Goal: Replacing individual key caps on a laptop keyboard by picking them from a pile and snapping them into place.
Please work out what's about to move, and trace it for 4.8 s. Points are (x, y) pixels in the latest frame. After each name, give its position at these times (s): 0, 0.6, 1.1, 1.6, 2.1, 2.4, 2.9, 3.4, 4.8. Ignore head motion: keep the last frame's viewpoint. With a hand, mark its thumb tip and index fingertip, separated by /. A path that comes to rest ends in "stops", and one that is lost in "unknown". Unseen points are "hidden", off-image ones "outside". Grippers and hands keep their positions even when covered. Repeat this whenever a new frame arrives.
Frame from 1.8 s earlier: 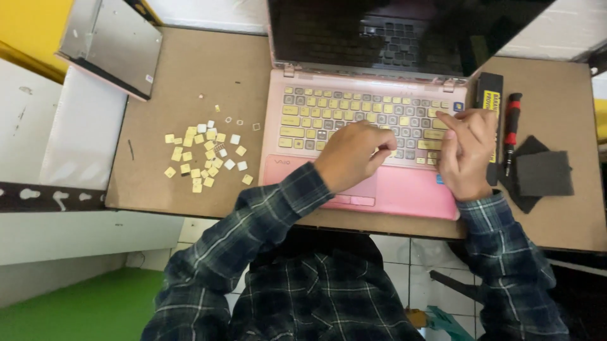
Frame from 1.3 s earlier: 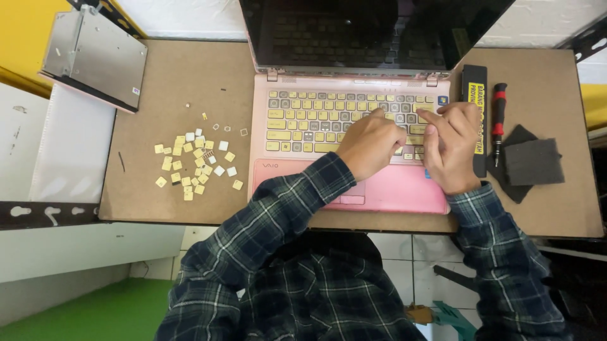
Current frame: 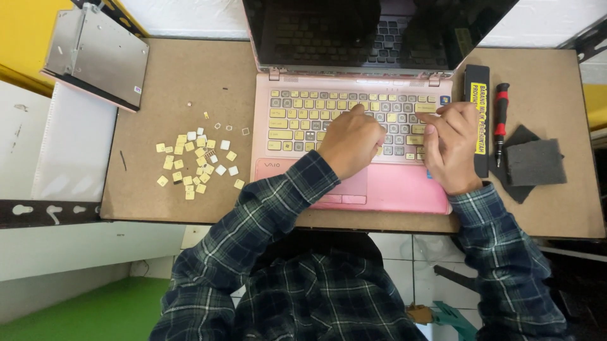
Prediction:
left hand: (373, 146)/(367, 154) (368, 159)/(373, 156) (371, 158)/(376, 155) (372, 158)/(376, 154) (368, 158)/(374, 154) (366, 157)/(375, 152) (365, 157)/(374, 151) (366, 160)/(380, 151) (218, 191)/(219, 180)
right hand: (433, 123)/(416, 115) (393, 170)/(389, 162) (389, 170)/(387, 158) (390, 168)/(384, 156) (391, 168)/(389, 158) (390, 168)/(388, 158) (390, 169)/(388, 158) (391, 167)/(387, 156) (433, 149)/(440, 127)

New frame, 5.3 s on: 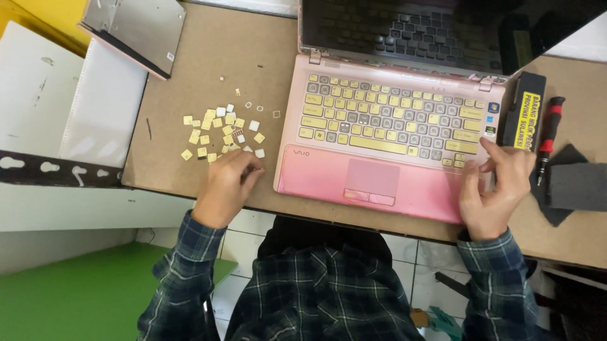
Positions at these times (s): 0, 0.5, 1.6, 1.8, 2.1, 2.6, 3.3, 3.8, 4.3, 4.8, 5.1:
yellow key cap: (259, 169) (267, 144) (365, 118) stops
pale yellow key cap with white underside: (230, 118) (230, 118) (230, 118) (230, 118) (230, 118) (230, 118) (226, 118) (222, 113) (231, 115) (241, 120) (245, 121)
left hand: (260, 171)/(257, 172) (264, 149)/(268, 138) (348, 113)/(367, 116) (359, 124)/(367, 122) (356, 122)/(364, 122) (317, 99)/(350, 91) (231, 133)/(233, 117) (222, 114)/(224, 110) (232, 123)/(232, 112) (238, 124)/(240, 117) (242, 124)/(245, 116)
right hand: (478, 160)/(482, 142) (476, 159)/(474, 145) (474, 159)/(471, 146) (473, 158)/(469, 146) stops

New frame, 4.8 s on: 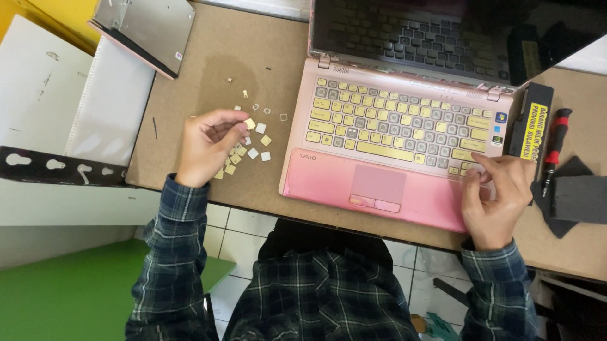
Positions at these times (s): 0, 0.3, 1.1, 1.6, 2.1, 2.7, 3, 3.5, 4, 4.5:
pale yellow key cap with white underside: (249, 123) (255, 125) (271, 136) (278, 140) (278, 140) (234, 118) (247, 114) stops
yellow key cap: (235, 159) (235, 159) (235, 159) (235, 159) (235, 159) (235, 159) (235, 159) (234, 158) (257, 153) (283, 148)
left hand: (247, 127)/(249, 120) (251, 128)/(255, 119) (272, 141)/(273, 131) (277, 144)/(278, 138) (277, 145)/(273, 139) (232, 123)/(233, 123) (213, 114)/(214, 101) (233, 160)/(233, 151) (237, 161)/(235, 149) (282, 152)/(284, 145)

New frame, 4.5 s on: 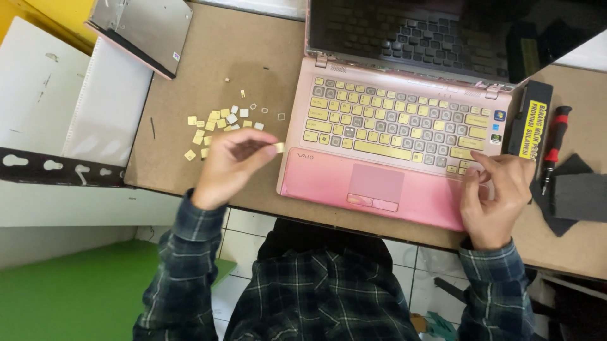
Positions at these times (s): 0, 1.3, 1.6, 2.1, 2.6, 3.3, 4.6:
yellow key cap: (279, 148) (367, 151) (354, 130) (351, 132) hidden hidden hidden
left hand: (277, 151)/(279, 144) (365, 154)/(370, 157) (349, 135)/(355, 127) (346, 139)/(351, 130) (353, 157)/(355, 146) (355, 164)/(357, 137) (366, 151)/(370, 131)
right hand: (477, 166)/(473, 154) (364, 161)/(371, 124) (407, 129)/(406, 100) (402, 132)/(398, 116) (405, 132)/(401, 118) (405, 133)/(398, 119) (378, 143)/(376, 129)

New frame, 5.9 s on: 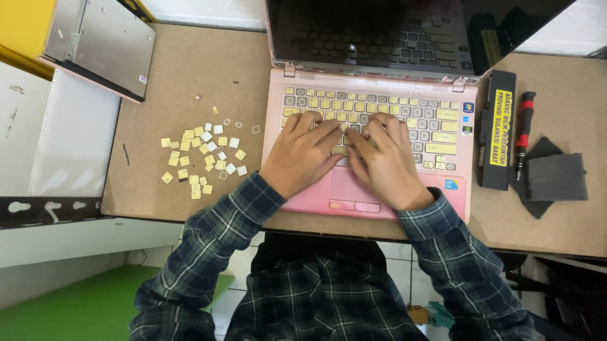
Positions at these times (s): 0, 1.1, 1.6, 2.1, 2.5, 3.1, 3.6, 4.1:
left hand: (341, 154)/(341, 133) (345, 147)/(343, 131) (343, 143)/(342, 130) (343, 144)/(343, 131) (325, 139)/(327, 126) (190, 155)/(186, 134) (194, 147)/(188, 122) (191, 143)/(192, 138)
right hand: (351, 147)/(349, 133) (348, 144)/(348, 133) (354, 141)/(350, 134) (352, 142)/(349, 132) (366, 141)/(358, 127) (446, 189)/(427, 167) (443, 183)/(425, 171) (441, 184)/(425, 171)

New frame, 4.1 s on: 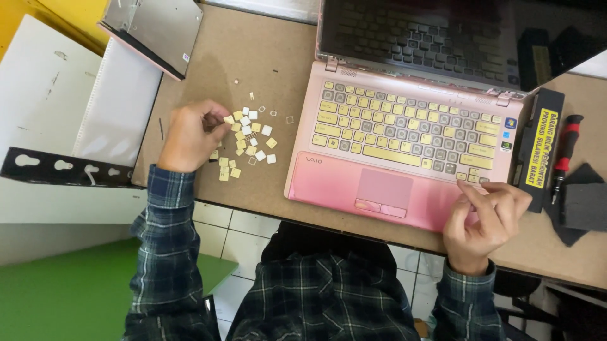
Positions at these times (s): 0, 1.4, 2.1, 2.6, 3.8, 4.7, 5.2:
yellow key cap: (229, 119) (388, 205) (392, 200) (402, 147) (416, 123) (419, 110) (432, 111)
left hand: (227, 126)/(229, 121) (390, 211)/(393, 202) (389, 200)/(397, 196) (398, 157)/(400, 152) (411, 129)/(416, 121) (407, 106)/(416, 105) (410, 112)/(421, 113)
right hand: (476, 198)/(462, 182) (398, 203)/(390, 198) (393, 198)/(398, 180) (452, 183)/(451, 161) (490, 177)/(490, 163) (289, 257)/(295, 257) (293, 253)/(298, 253)

